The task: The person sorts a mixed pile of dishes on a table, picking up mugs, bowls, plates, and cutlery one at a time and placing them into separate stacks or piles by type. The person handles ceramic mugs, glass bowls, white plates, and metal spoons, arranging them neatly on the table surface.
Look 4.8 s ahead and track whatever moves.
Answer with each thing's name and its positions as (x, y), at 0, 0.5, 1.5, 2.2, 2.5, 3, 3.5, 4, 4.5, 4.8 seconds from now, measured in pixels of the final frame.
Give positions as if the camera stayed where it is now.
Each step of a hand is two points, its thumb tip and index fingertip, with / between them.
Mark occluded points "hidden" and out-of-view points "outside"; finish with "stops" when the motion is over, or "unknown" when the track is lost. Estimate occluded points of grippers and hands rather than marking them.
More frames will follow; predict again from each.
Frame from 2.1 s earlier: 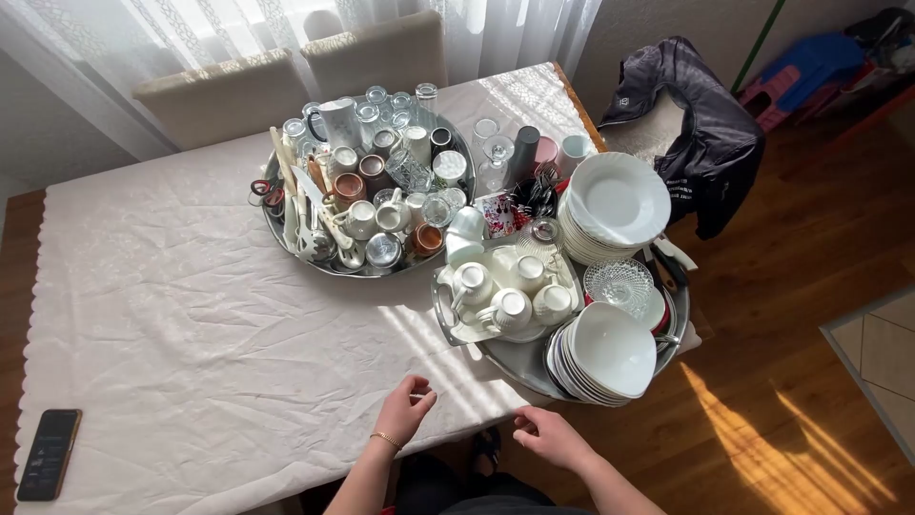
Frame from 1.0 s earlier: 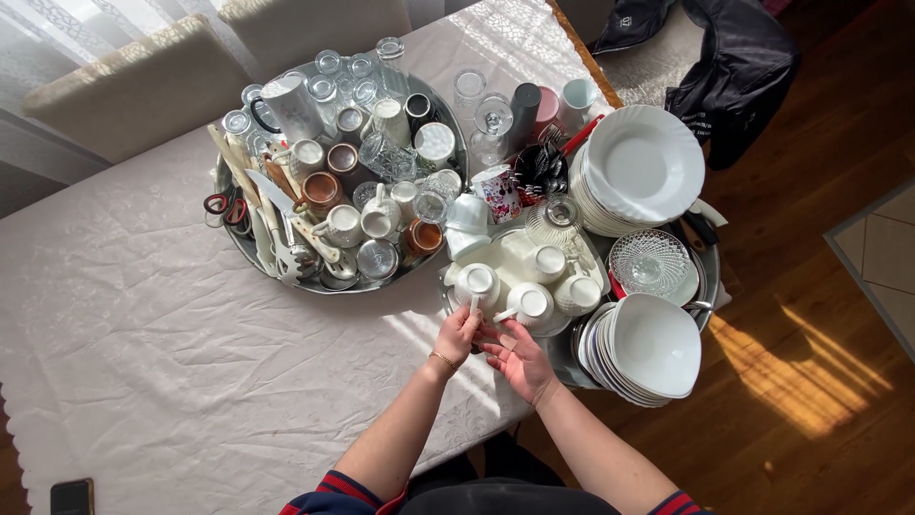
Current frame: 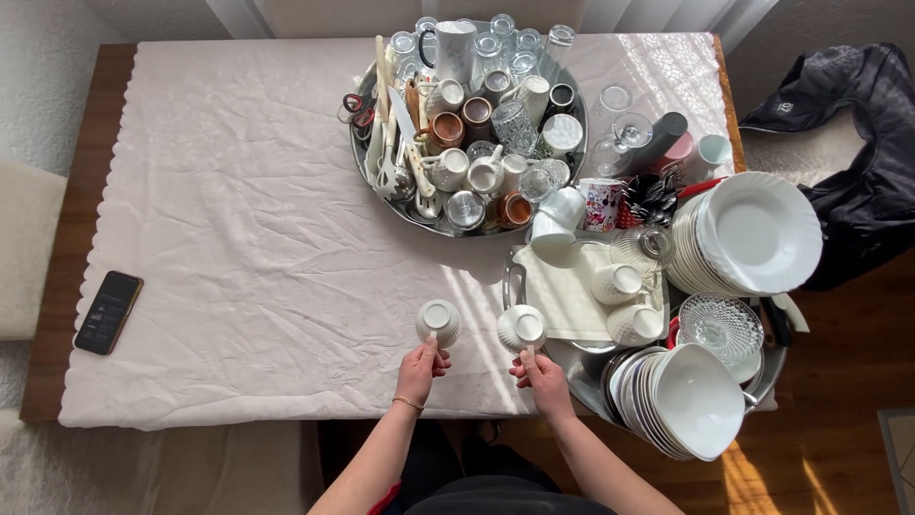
white ceramic mug: (437, 322) (318, 233) (299, 98) (299, 86) stops
white ceramic mug: (522, 328) (403, 279) (336, 116) (337, 84) stops
textured white mug: (635, 325) (635, 325) (635, 325) (635, 325) (635, 325) (635, 325) (635, 325) (632, 326) (626, 320) (599, 321)
left hand: (429, 337)/(441, 367) (322, 254)/(334, 275) (305, 122)/(313, 140) (317, 126)/(313, 129) (315, 165)/(313, 165) (359, 240)/(358, 237) (497, 296)/(494, 280) (609, 314)/(619, 266) (606, 306)/(618, 265) (578, 305)/(584, 265)
right hand: (524, 352)/(517, 375) (413, 311)/(414, 323) (338, 146)/(339, 154) (321, 126)/(349, 123) (320, 190)/(339, 185) (403, 291)/(405, 285) (522, 355)/(528, 343) (616, 339)/(636, 324) (612, 328)/(630, 312) (584, 339)/(618, 313)

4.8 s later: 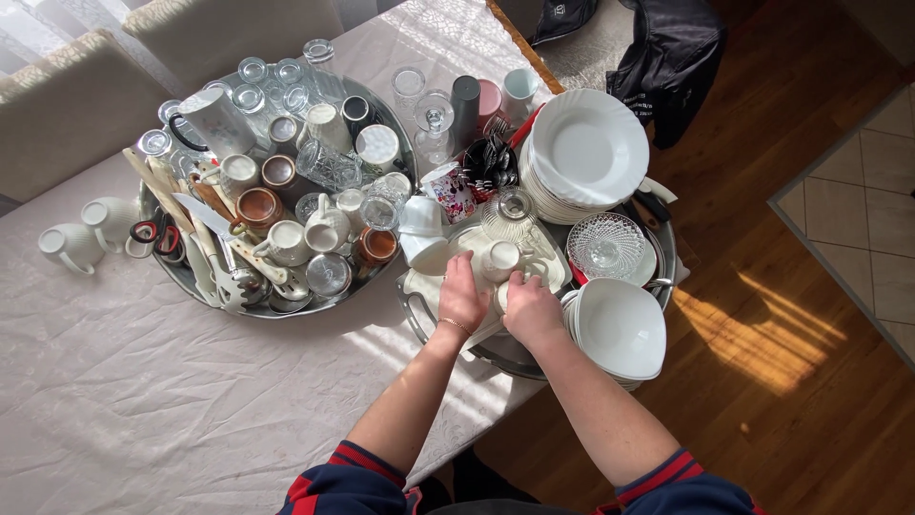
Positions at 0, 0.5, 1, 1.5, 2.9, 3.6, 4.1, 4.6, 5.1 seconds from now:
textured white mug: (510, 296) (478, 325) (363, 367) (153, 305) (115, 258) stops
textured white mug: (499, 260) (499, 260) (499, 260) (499, 260) (504, 258) (430, 305) (347, 365) (218, 368) (110, 307)
left hand: (485, 291)/(470, 252) (487, 346)/(467, 310) (389, 374)/(352, 347) (175, 316)/(132, 291) (298, 326)/(286, 315) (393, 376)/(370, 332) (373, 377)/(344, 343) (245, 383)/(212, 349) (133, 320)/(115, 288)
right hand: (508, 318)/(522, 278) (468, 347)/(491, 317) (363, 391)/(370, 342) (346, 392)/(355, 353) (487, 268)/(525, 244) (414, 323)/(450, 287) (344, 388)/(359, 343) (307, 393)/(305, 351) (328, 389)/(337, 353)

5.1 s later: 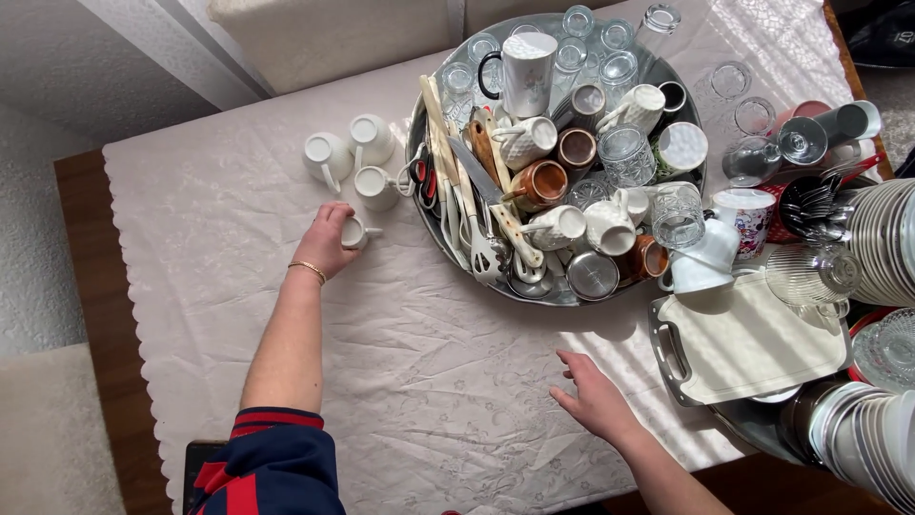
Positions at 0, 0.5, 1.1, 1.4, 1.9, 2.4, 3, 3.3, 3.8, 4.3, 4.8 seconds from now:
textured white mug: (352, 233) (322, 207) (332, 192) (320, 187) stops
small bluish-white cup: (711, 245) (711, 245) (711, 245) (711, 245) (711, 245) (697, 241) (721, 250) (733, 299) (582, 394) (403, 341) (340, 229)
small bluish-white cup: (701, 275) (701, 275) (701, 275) (701, 275) (701, 275) (674, 269) (695, 280) (720, 331) (609, 406) (520, 384) (513, 372)
left hand: (359, 250)/(353, 213) (313, 226)/(317, 188) (313, 208)/(319, 172) (360, 245)/(344, 233) (509, 340)/(505, 333) (528, 364)/(526, 358) (566, 349)/(566, 343) (608, 360)/(594, 331) (590, 423)/(575, 360) (415, 338)/(400, 319) (357, 227)/(320, 222)
right hand: (551, 390)/(558, 352) (551, 390)/(559, 355) (568, 398)/(575, 364) (582, 407)/(589, 379) (712, 310)/(714, 297) (701, 252)/(710, 250) (713, 271)/(729, 275) (725, 325)/(742, 319) (593, 398)/(596, 382) (526, 377)/(532, 369) (523, 370)/(531, 364)

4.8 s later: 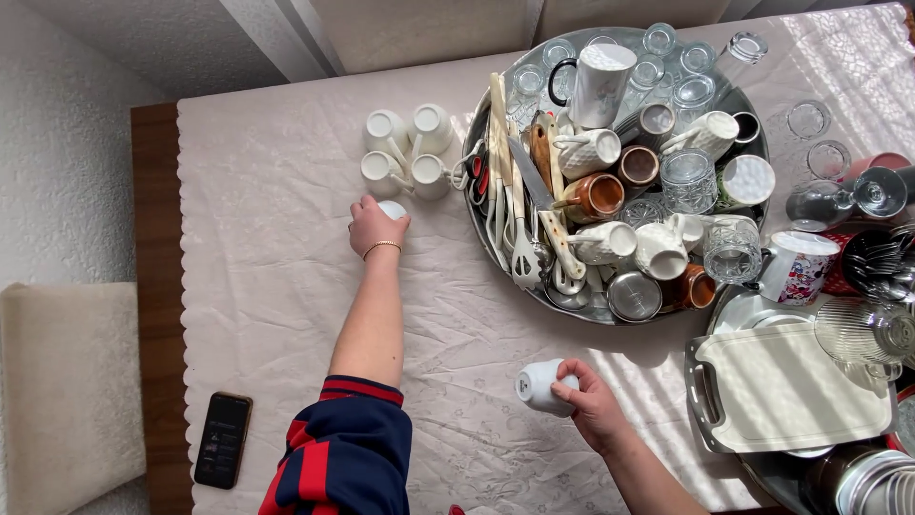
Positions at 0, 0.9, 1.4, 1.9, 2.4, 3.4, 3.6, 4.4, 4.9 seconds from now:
small bluish-white cup: (546, 386) (491, 363) (429, 248) (433, 216) stops
ribbed glass cup: (863, 335) (863, 335) (863, 335) (863, 335) (863, 335) (846, 341) (817, 366) (519, 382) (311, 226)
left hand: (407, 217)/(372, 207) (506, 390)/(490, 345) (446, 265)/(411, 240) (444, 235)/(411, 200) (458, 320)/(438, 305) (546, 399)/(538, 385) (567, 407)/(559, 394) (511, 387)/(514, 380) (347, 241)/(340, 241)
right hand: (555, 386)/(564, 381) (499, 369)/(496, 350) (534, 361)/(535, 322) (567, 388)/(564, 355) (852, 391)/(897, 388) (831, 366)/(826, 367) (807, 399)/(798, 406) (561, 427)/(549, 411) (555, 408)/(547, 387)

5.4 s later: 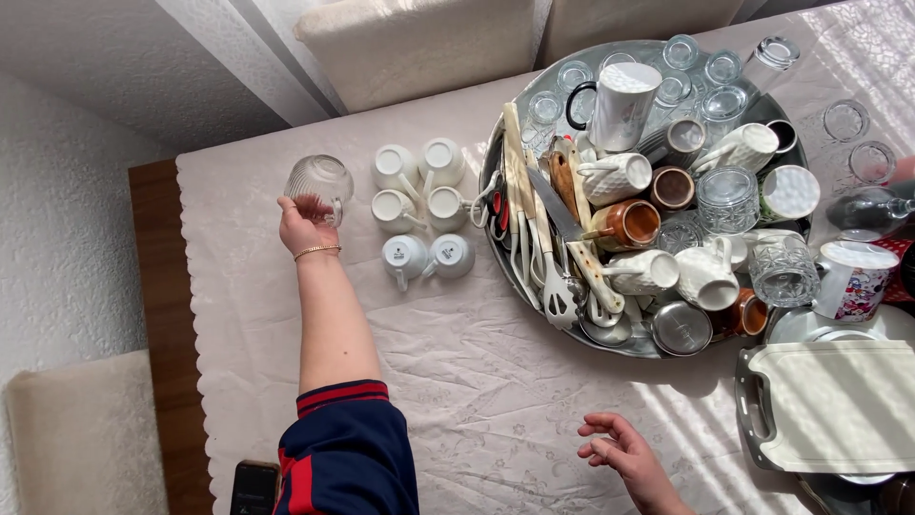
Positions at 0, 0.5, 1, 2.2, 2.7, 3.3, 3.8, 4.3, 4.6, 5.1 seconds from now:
ribbed glass cup: (319, 186) (336, 178) (336, 187) stops
patterned mug with black handle: (854, 280) (854, 280) (854, 280) (843, 283) (826, 284) (849, 359) (670, 426) (500, 404) (351, 302) (341, 240)
left hand: (281, 197)/(310, 202) (309, 193)/(320, 197) (313, 222)/(318, 231) (499, 398)/(500, 396) (516, 406)/(518, 403) (617, 433)/(610, 423) (650, 466)/(644, 454) (487, 429)/(500, 432) (365, 326)/(371, 329) (356, 257)/(359, 262)
right hand: (595, 442)/(585, 422) (578, 438)/(571, 421) (663, 411)/(657, 398) (769, 300)/(781, 294) (805, 293)/(797, 304) (827, 390)/(808, 398) (669, 481)/(666, 466) (547, 477)/(539, 446) (571, 450)/(562, 422) (606, 458)/(601, 431)

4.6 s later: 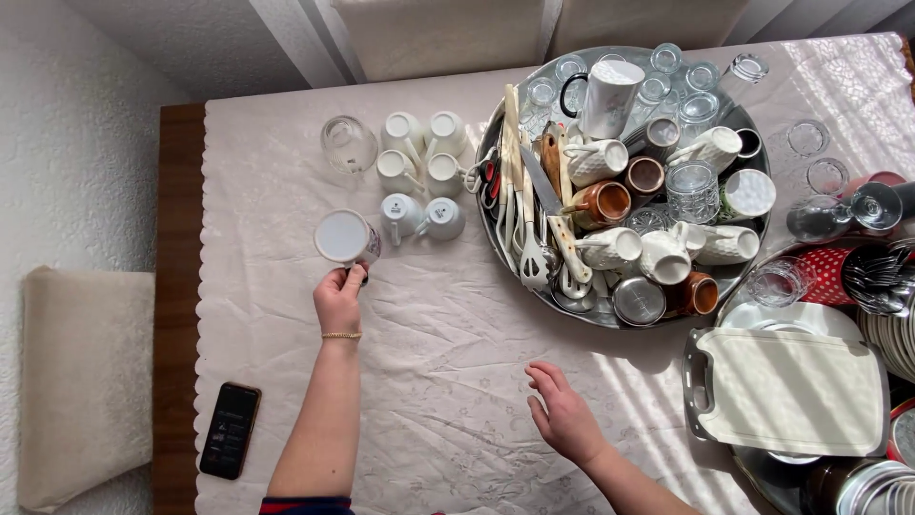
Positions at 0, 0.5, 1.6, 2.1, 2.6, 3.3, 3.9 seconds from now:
patterned mug with black handle: (349, 239) (347, 190) (338, 183) stops
white cutting board with gray handle: (785, 389) (785, 389) (785, 392) (806, 433) (594, 362) (403, 164) (408, 164)
left hand: (359, 265)/(364, 270) (358, 210)/(360, 215) (685, 391)/(667, 395) (710, 450)/(701, 458) (505, 433)/(503, 424) (408, 222)/(404, 224) (453, 271)/(451, 276)
right hand: (531, 400)/(526, 374) (563, 413)/(562, 390) outside/(676, 499) outside/(689, 506) (645, 494)/(638, 480) (604, 470)/(600, 455) (597, 466)/(597, 452)

